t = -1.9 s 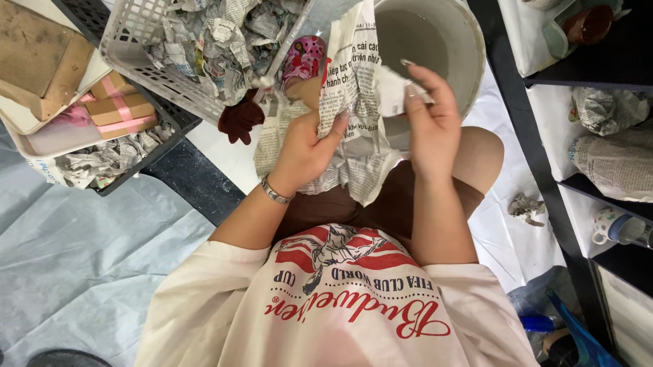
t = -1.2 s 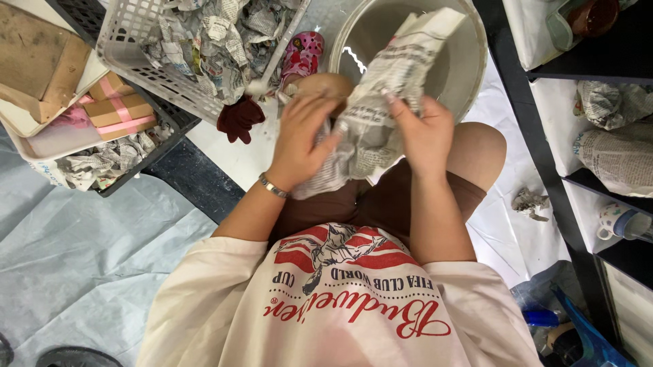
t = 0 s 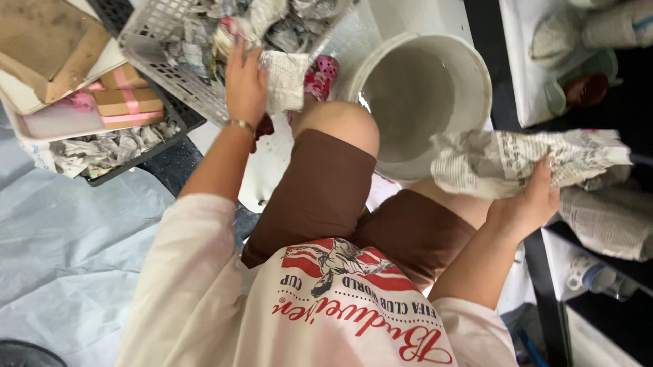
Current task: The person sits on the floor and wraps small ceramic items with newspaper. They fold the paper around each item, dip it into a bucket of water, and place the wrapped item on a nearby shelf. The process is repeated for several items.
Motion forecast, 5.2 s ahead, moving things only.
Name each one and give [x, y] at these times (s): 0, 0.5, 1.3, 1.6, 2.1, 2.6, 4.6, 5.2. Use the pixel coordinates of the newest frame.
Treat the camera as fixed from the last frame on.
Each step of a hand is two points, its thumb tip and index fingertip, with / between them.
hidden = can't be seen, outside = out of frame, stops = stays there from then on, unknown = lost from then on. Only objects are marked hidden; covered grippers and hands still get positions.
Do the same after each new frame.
long newspaper sheet: [525, 161] [417, 156] [429, 143] [392, 153] [332, 168] [339, 155] [348, 175] [351, 169]
torn newspaper piece: [276, 73] [260, 53] stops
green and yellow newspaper scrap: hidden [374, 172] [223, 63] [218, 55] stops
left hand: [263, 69]/[258, 46] [351, 152]/[359, 131] [239, 63]/[227, 61] [321, 135]/[322, 122] [316, 105]/[317, 122] [352, 203]/[355, 179] [333, 244]/[349, 219] [332, 241]/[348, 215]
right hand: [547, 162]/[550, 149] [418, 186]/[415, 175] [439, 152]/[430, 140] [392, 174]/[384, 165] [351, 176]/[344, 168] [349, 171]/[354, 158] outside unknown

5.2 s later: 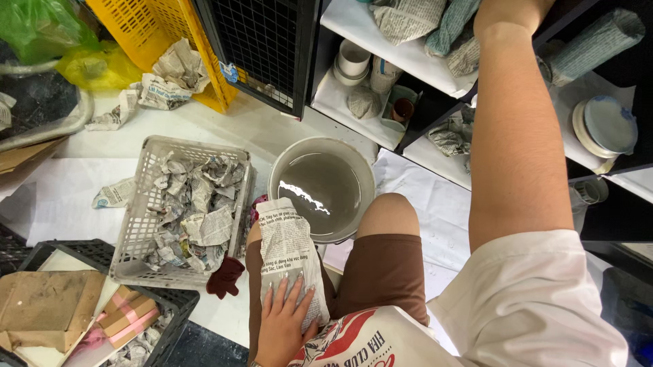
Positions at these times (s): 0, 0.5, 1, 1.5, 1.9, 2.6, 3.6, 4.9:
long newspaper sheet: [290, 257] [290, 257] [281, 256] [263, 255] [262, 260] [271, 277] [259, 250] [250, 250]
small newspaper-wrapped ceramic item: [464, 55] [376, 131] [318, 182] [318, 182] hidden hidden hidden [308, 182]
left hand: [314, 321]/[310, 290] [314, 322]/[309, 292] [305, 315]/[300, 286] [288, 312]/[284, 286] [283, 314]/[280, 289] [276, 320]/[279, 304] [271, 299]/[271, 279] [268, 304]/[267, 283]

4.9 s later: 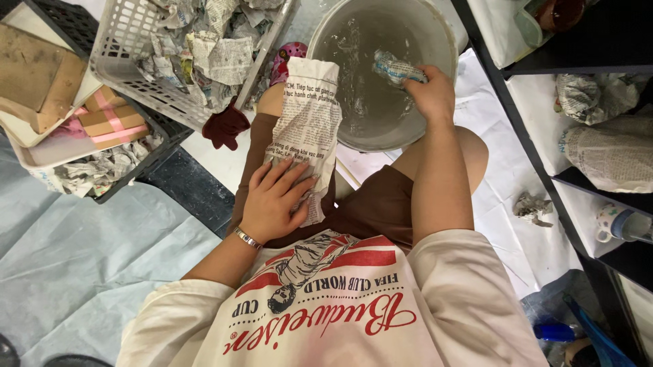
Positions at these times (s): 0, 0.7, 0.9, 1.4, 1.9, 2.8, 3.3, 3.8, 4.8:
long newspaper sheet: [306, 133] [309, 132] [310, 131] [312, 127] [307, 135] [307, 128] [311, 135] [305, 139] [315, 151]
small newspaper-wrapped ceramic item: [398, 69] [398, 72] [391, 80] [378, 50] hidden hidden hidden hidden hidden
left hand: [305, 202]/[313, 180] [309, 200]/[316, 179] [309, 200]/[317, 179] [311, 200]/[318, 179] [310, 200]/[315, 180] [315, 196]/[319, 176] [315, 198]/[320, 178] [312, 199]/[317, 178] [320, 206]/[324, 186]
right hand: [405, 82]/[418, 69] [402, 83]/[414, 67] [395, 90]/[402, 76] [369, 110]/[382, 70] [385, 117]/[392, 106] [385, 131]/[385, 102] [430, 157]/[435, 139] [580, 168]/[594, 131] [408, 202]/[400, 185]

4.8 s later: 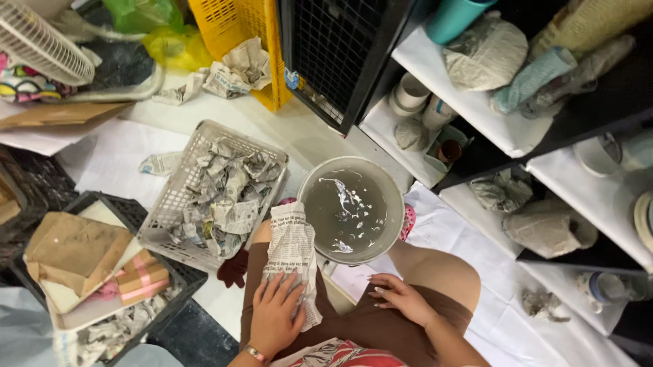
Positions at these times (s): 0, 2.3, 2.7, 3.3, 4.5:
long newspaper sheet: [291, 257] [298, 234] [297, 233] [280, 243] [273, 240]
clear stemmed glass: [551, 97] hidden [421, 217] [260, 300] [257, 286]
left hand: [302, 304]/[302, 284] [306, 287]/[308, 268] [305, 285]/[305, 264] [296, 310]/[273, 259] [273, 314]/[273, 283]

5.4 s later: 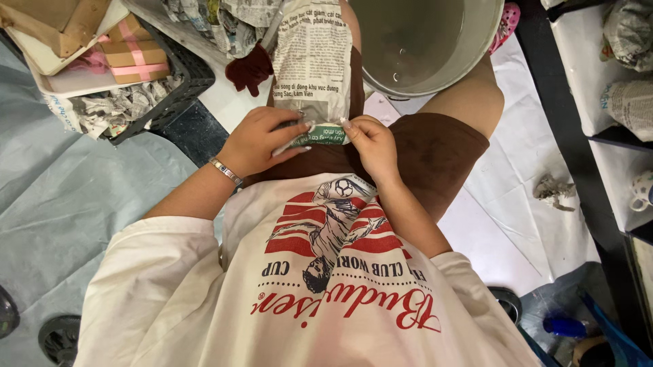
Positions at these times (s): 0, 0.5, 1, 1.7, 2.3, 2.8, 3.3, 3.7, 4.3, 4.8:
long newspaper sheet: [312, 76] [312, 75] [311, 74] [315, 73] [318, 69] [322, 81] [329, 89] [324, 86] [328, 94] [327, 80]
clear stemmed glass: [308, 133] [315, 127] [315, 119] [310, 111] hidden hidden hidden hidden hidden hidden
left hand: [301, 149]/[307, 127] [299, 130]/[303, 117] [295, 113]/[298, 102] [303, 129]/[303, 87] [304, 132]/[303, 107] [310, 147]/[304, 116] [320, 138]/[309, 106] [312, 133]/[316, 110] [305, 137]/[312, 112] [302, 101]/[310, 80]
right hand: [345, 127]/[345, 132] [341, 151]/[349, 126] [348, 125]/[354, 112] [336, 135]/[337, 112] [338, 127]/[336, 104] [345, 153]/[346, 120] [349, 139]/[349, 117] [345, 134]/[352, 103] [349, 125]/[350, 95] [349, 114]/[357, 71]

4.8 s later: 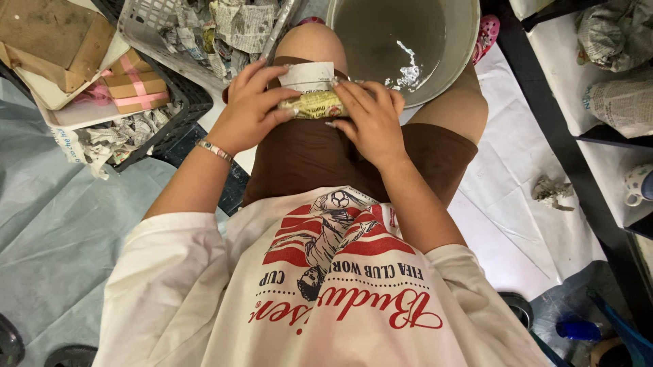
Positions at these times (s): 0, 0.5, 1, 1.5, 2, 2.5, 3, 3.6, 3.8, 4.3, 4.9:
long newspaper sheet: [311, 95] [309, 86] [306, 80] [316, 94] [363, 160] [376, 195] [370, 204] [378, 184] [381, 183] [374, 199] [370, 187]
left hand: [289, 116]/[295, 96] [282, 77]/[283, 46] [276, 52]/[268, 27] [297, 101]/[281, 54] [347, 151]/[360, 121] [379, 225]/[387, 197] [379, 226]/[390, 203] [382, 204]/[386, 182] [376, 209]/[384, 189] [383, 212]/[386, 196] [383, 198]/[385, 185]
right hand: [335, 125]/[338, 86] [334, 95]/[335, 69] [329, 83]/[331, 59] [337, 113]/[341, 76] [354, 175]/[370, 139] [390, 221]/[385, 156] [391, 201]/[369, 177] [382, 184]/[368, 156] [369, 206]/[368, 183] [375, 206]/[363, 175] [373, 180]/[365, 176]

